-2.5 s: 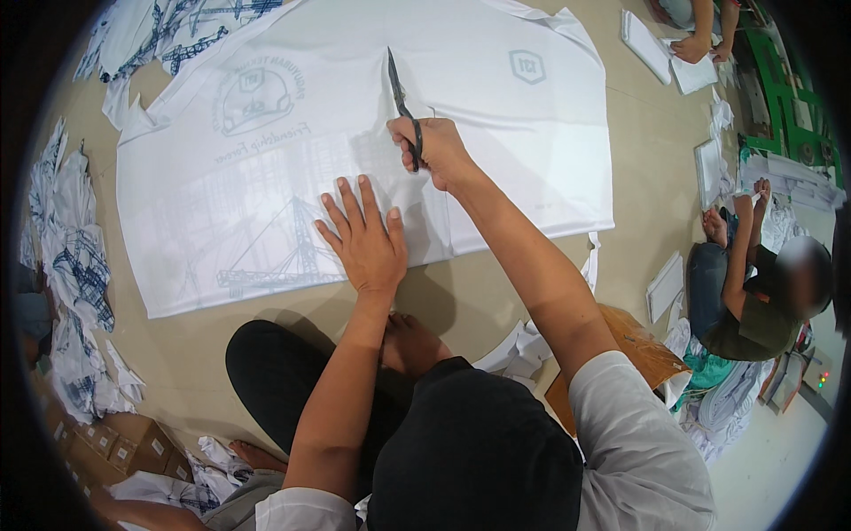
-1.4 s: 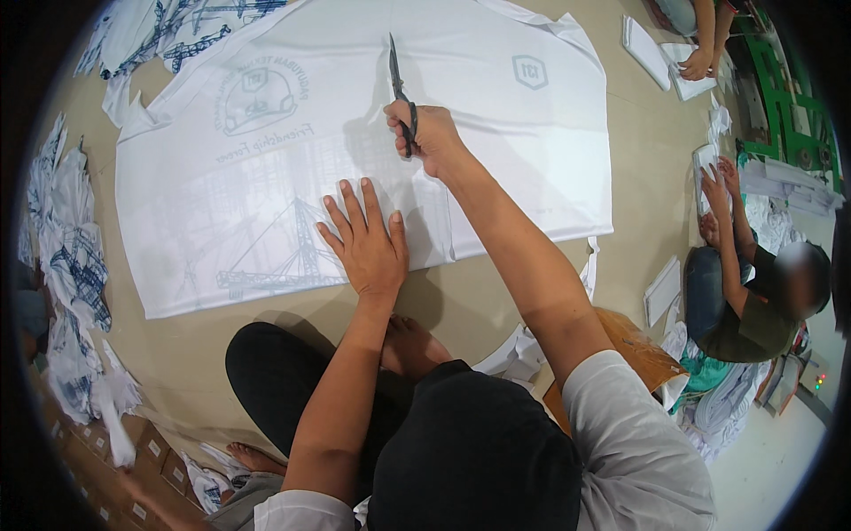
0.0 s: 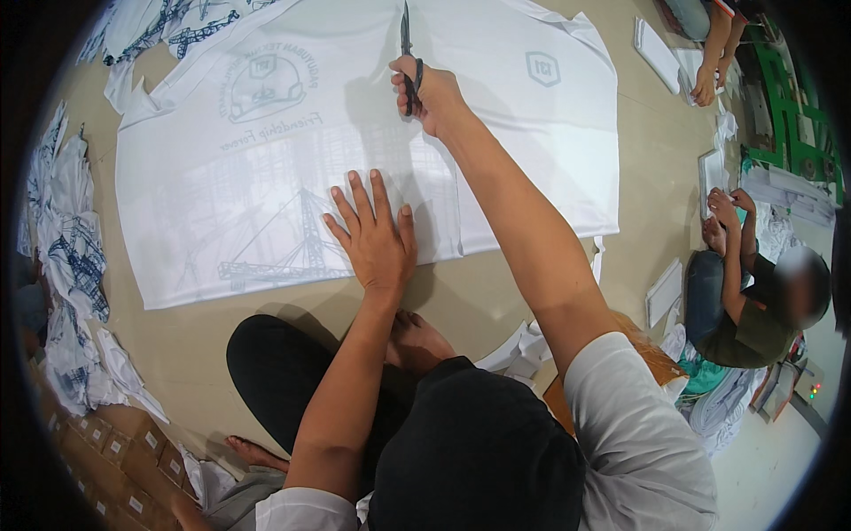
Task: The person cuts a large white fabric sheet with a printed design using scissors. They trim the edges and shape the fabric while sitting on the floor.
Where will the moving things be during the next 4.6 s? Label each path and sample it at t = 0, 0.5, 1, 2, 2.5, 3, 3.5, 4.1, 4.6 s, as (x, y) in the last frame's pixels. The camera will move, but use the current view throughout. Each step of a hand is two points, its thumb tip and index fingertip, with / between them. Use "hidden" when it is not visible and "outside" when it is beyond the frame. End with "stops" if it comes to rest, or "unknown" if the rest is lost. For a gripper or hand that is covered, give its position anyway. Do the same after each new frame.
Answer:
black scissors: (407, 57) (405, 57) (407, 39) (406, 29) (414, 25) (425, 20) (436, 29) (544, 84) (429, 45)
right hand: (393, 64)/(398, 81) (389, 64)/(395, 77) (391, 48)/(397, 62) (388, 35)/(394, 49) (396, 22)/(400, 36) (401, 15)/(402, 27) (429, 32)/(439, 41) (522, 93)/(530, 118) (419, 42)/(418, 70)

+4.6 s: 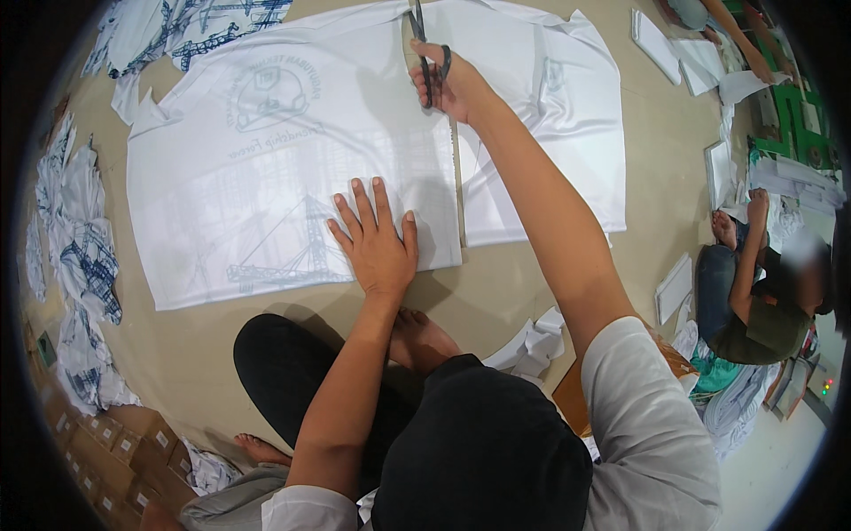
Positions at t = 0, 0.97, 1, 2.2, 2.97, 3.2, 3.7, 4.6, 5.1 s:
black scissors: (423, 46) (597, 119) (609, 132) (475, 99) (576, 41) (529, 27) (465, 13) (479, 54) (460, 30)
large white printed fabric sheet: (298, 159) (298, 159) (298, 159) (319, 175) (398, 149) (399, 152) (388, 145) (368, 155) (380, 148)
small white fabric piece with shield logo: (545, 133) (567, 160) (573, 168) (619, 205) stops
right hand: (412, 44)/(414, 72) (580, 139)/(605, 139) (592, 150)/(615, 152) (466, 131)/(495, 116) (564, 59)/(587, 54) (516, 49)/(539, 42) (447, 21)/(472, 6) (454, 79)/(491, 60) (453, 57)/(483, 35)

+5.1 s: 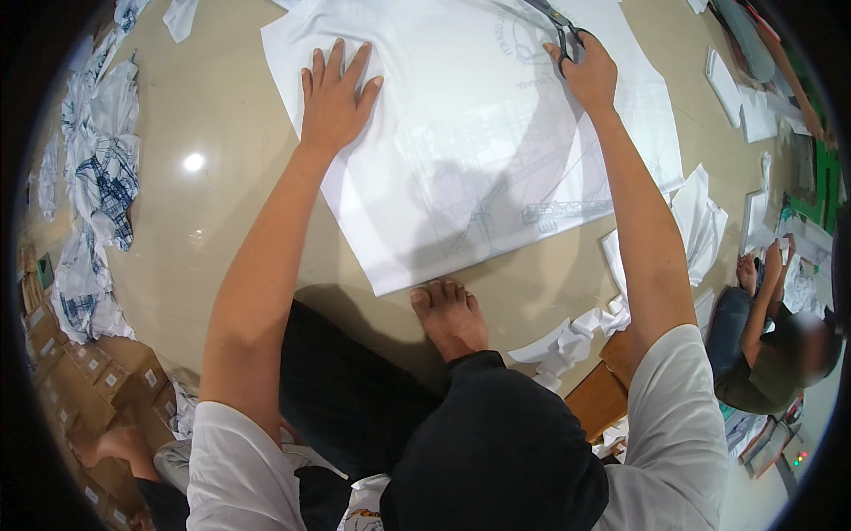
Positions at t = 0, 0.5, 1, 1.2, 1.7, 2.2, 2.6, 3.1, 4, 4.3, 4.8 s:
black scissors: (560, 23) (574, 25) (580, 26) (582, 27) (572, 93) (497, 309) (470, 304) (464, 291) stops
large white printed fabric sheet: (472, 113) (472, 112) (476, 111) (491, 109) stops
left hand: (378, 79)/(369, 45) (380, 74)/(368, 40) (380, 73)/(368, 37) (396, 88)/(382, 48) (407, 141)/(388, 101) (417, 221)/(385, 187) (420, 267)/(429, 268) (441, 253)/(444, 261) (448, 252)/(450, 266) stops
right hand: (548, 46)/(579, 34) (561, 45)/(590, 40) (568, 47)/(593, 42) (570, 47)/(595, 43) (546, 121)/(575, 116) (486, 338)/(497, 350) (468, 332)/(469, 338) (461, 321)/(464, 329) stops

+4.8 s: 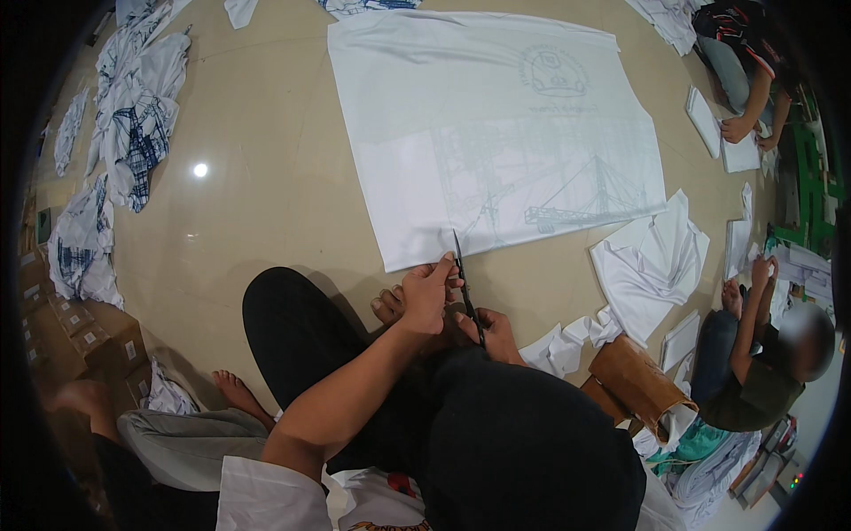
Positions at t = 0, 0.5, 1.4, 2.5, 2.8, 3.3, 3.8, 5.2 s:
black scissors: (464, 291) (464, 293) (461, 273) (458, 260) (459, 256) (457, 250) (455, 235) (452, 214)
right hand: (459, 315)/(463, 330) (459, 320)/(467, 332) (455, 302)/(457, 314) (452, 286)/(459, 302) (454, 284)/(459, 300) (454, 278)/(456, 291) (449, 257)/(452, 275) (445, 235)/(453, 256)

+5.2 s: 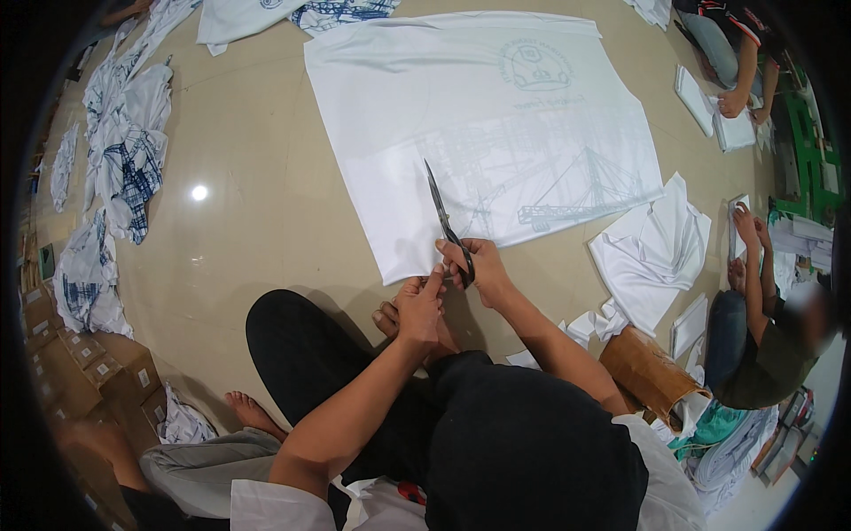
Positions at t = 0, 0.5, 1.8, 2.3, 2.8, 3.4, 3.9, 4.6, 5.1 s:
black scissors: (444, 222) (442, 218) (436, 195) (433, 187) (430, 180) (462, 214) (498, 254) (562, 170) (560, 177)
large white printed fabric sheet: (480, 133) (480, 133) (479, 132) (479, 132) (475, 128) (483, 105) (490, 132) (485, 158) (478, 160)
left hand: (438, 265)/(438, 280) (440, 265)/(439, 279) (441, 264)/(442, 279) (441, 265)/(441, 279) (443, 266)/(441, 280) (358, 150)/(335, 131) (380, 238)/(376, 225) (430, 115)/(431, 88) (416, 119)/(410, 81)
right hand: (439, 243)/(449, 263) (436, 240)/(448, 257) (429, 215)/(442, 233) (426, 205)/(438, 224) (423, 199)/(436, 219) (470, 244)/(486, 233) (514, 281)/(522, 269) (550, 193)/(573, 189) (546, 202)/(569, 198)

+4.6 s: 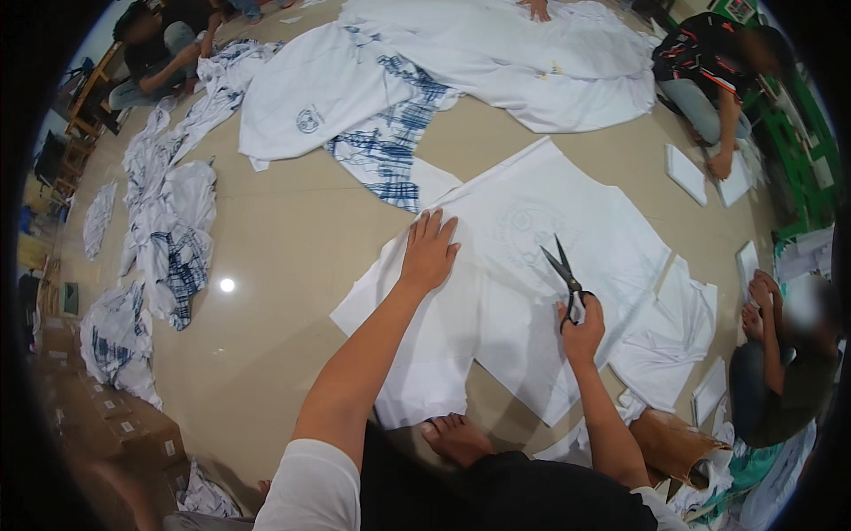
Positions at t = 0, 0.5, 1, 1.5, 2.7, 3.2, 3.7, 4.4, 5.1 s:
black scissors: (570, 281) (569, 288) (505, 411) (484, 407) (478, 391) (478, 391) (478, 392) (484, 381) (490, 382)
left hand: (453, 245)/(451, 220) (441, 251)/(433, 215) (464, 348)/(461, 306) (453, 333)/(431, 283) unknown
right hand: (562, 305)/(582, 297) (559, 313)/(579, 306) (497, 436)/(503, 440) (478, 426)/(475, 439) (464, 410)/(463, 424) (463, 409)/(464, 424) (465, 412)/(467, 427) (472, 402)/(475, 416) (481, 406)/(486, 418)

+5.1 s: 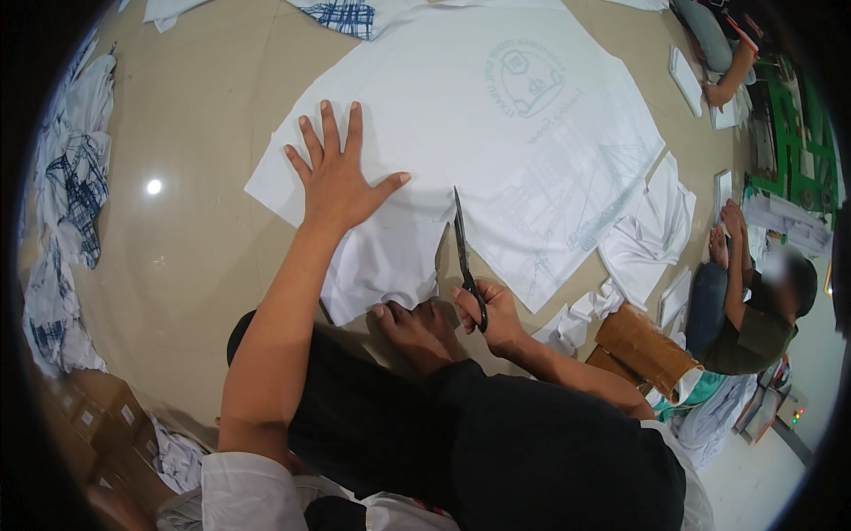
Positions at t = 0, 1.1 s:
left hand: (403, 177)/(354, 108) (408, 194)/(354, 111)
right hand: (455, 290)/(461, 305) (464, 275)/(470, 289)

